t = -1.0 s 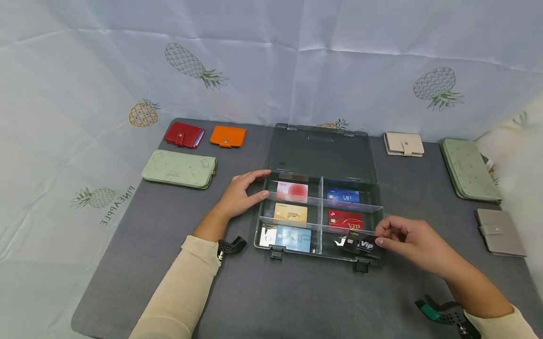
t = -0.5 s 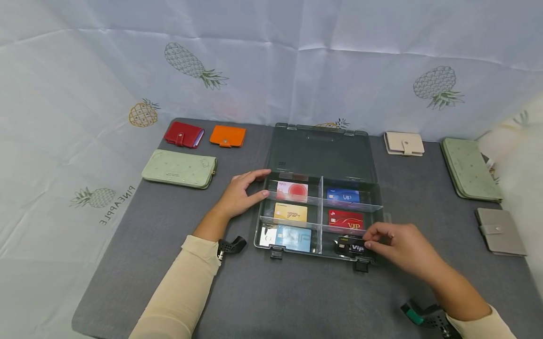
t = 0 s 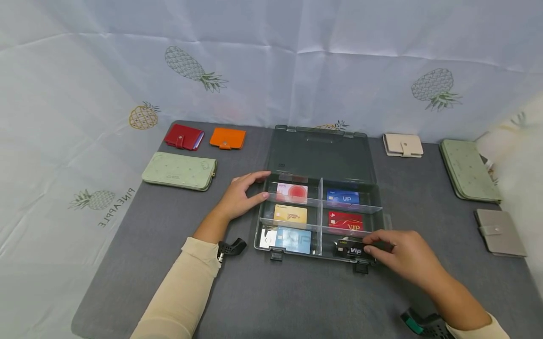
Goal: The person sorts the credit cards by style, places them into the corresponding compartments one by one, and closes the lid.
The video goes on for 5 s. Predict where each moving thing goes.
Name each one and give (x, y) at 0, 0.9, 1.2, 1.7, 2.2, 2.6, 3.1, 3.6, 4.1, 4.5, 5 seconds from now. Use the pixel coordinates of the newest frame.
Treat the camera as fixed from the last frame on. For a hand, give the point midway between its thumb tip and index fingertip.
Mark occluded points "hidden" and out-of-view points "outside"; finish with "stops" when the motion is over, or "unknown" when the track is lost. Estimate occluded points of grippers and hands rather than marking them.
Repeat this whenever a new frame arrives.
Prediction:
translucent gray compartment box with hinged lid: (321, 203) (321, 203) (321, 204) (323, 199) (323, 212) (325, 213) (326, 193) stops
left hand: (269, 183) (271, 161) (273, 162) (274, 155) (262, 167) (259, 195) (266, 181) (280, 223) (284, 221) (311, 228) (365, 237)
right hand: (367, 249) (381, 174) (374, 172) (382, 166) (405, 189) (398, 212) (388, 199) (313, 224) (288, 219) (317, 230) (371, 237)

